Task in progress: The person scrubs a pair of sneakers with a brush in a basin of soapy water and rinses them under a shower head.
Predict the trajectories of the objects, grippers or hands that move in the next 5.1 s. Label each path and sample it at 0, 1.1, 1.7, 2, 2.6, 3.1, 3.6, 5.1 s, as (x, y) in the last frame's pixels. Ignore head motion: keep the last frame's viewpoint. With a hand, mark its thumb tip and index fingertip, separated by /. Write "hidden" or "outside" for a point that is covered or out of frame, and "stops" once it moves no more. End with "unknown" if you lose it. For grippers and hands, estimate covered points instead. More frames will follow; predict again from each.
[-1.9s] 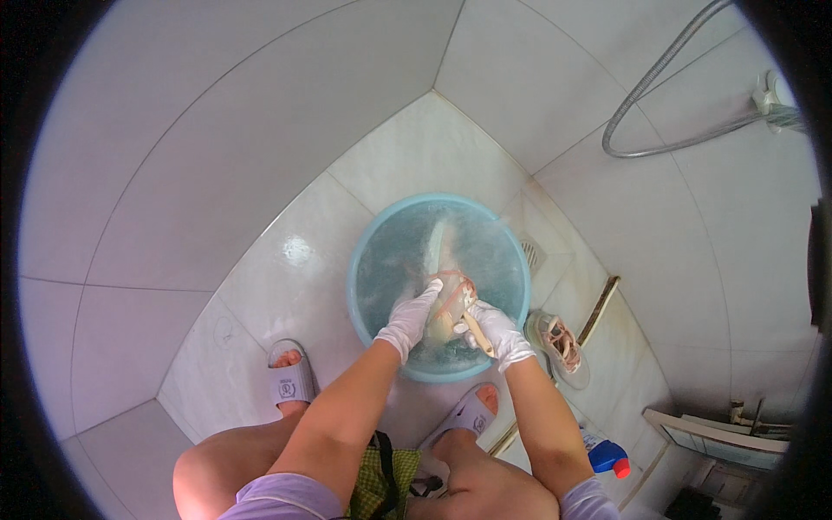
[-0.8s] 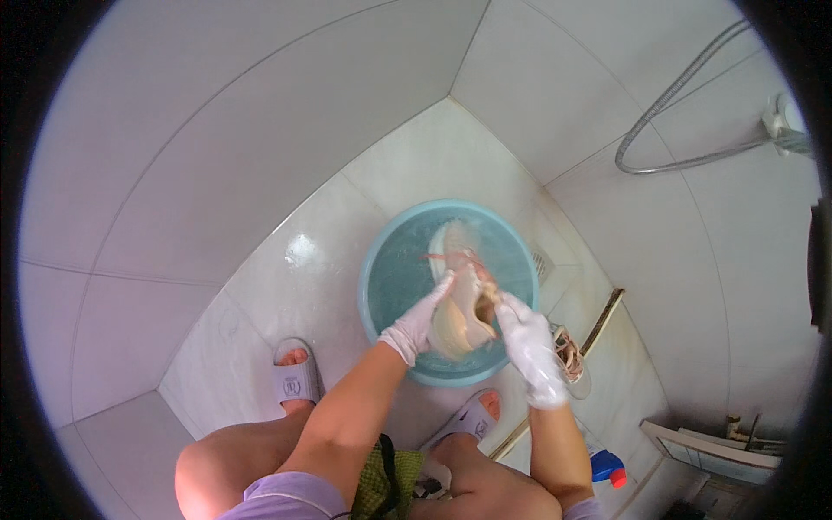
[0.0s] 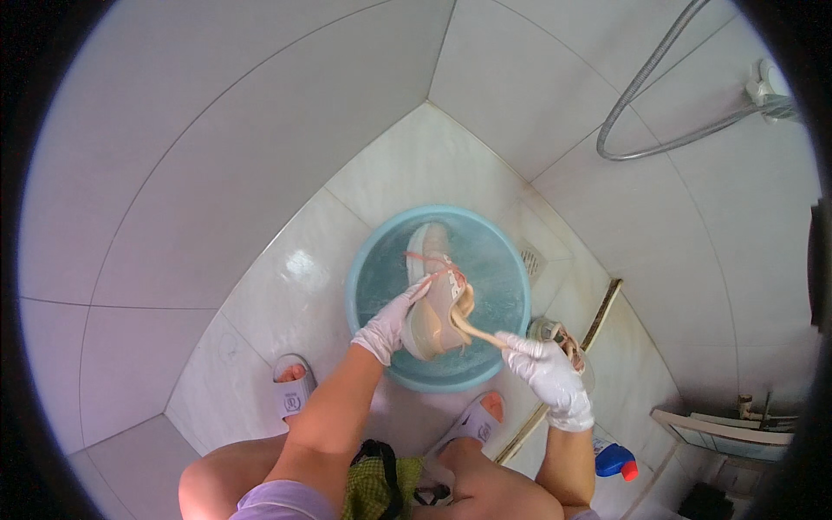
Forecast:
pale sneaker with pink laces: (435, 291) (453, 304) (457, 303) (447, 300) (430, 296) (440, 301) (452, 265) (412, 307)
cream long-handled scrub brush: (469, 326) (481, 310) (484, 309) (475, 309) (454, 340) (470, 311) hidden hidden
left hand: (435, 282)/(454, 283) (442, 292)/(453, 289) (444, 286)/(466, 285) (434, 283)/(455, 290) (421, 277)/(426, 277) (428, 283)/(445, 291) (442, 287)/(427, 250) (402, 279)/(422, 294)
right hand: (499, 339)/(495, 328) (479, 326)/(480, 315) (488, 320)/(481, 308) (481, 326)/(473, 311) (476, 347)/(467, 340) (473, 336)/(467, 318) (473, 319)/(480, 300) (470, 320)/(476, 319)

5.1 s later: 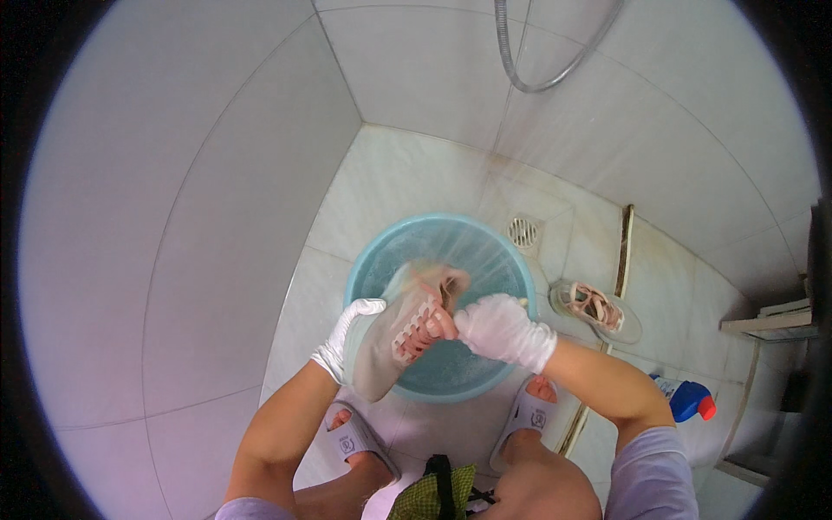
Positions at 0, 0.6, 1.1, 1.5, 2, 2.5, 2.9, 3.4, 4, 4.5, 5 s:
pale sneaker with pink laces: (406, 328) (410, 329) (416, 323) (404, 329) (416, 291) (423, 314) (430, 312) (451, 309) (361, 259) (332, 182) (425, 312)
cream long-handled scrub brush: hidden hidden (470, 267) (457, 277) (449, 297) (476, 281) (509, 301) (523, 304) (521, 325) (530, 325) (521, 316)
left hand: (384, 307)/(414, 311) (383, 310)/(412, 313) (399, 308)/(410, 298) (384, 310)/(402, 305) (405, 300)/(390, 268) (405, 292)/(423, 285) (418, 305)/(425, 297) (416, 311)/(441, 299) (349, 235)/(361, 225) (351, 208)/(308, 134) (399, 310)/(417, 301)
right hand: (474, 317)/(481, 314) (468, 307)/(487, 307) (478, 283)/(489, 289) (467, 293)/(486, 294) (462, 308)/(472, 318) (478, 293)/(499, 303) (524, 325)/(537, 342) (542, 335)/(545, 351) (537, 356)/(534, 372) (545, 360)/(542, 373) (538, 355)/(538, 348)

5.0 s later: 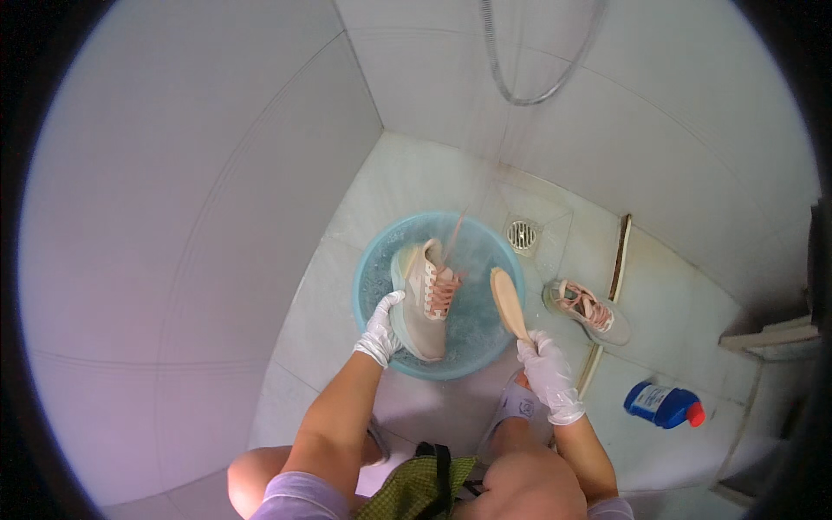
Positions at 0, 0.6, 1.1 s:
pale sneaker with pink laces: (424, 299) (442, 297) (446, 293)
cream long-handled scrub brush: (510, 307) (445, 321) (448, 278)
left hand: (400, 294)/(417, 289) (414, 291)/(435, 285) (424, 280)/(448, 281)
right hand: (523, 344)/(525, 339) (478, 347)/(460, 323) (468, 313)/(459, 291)

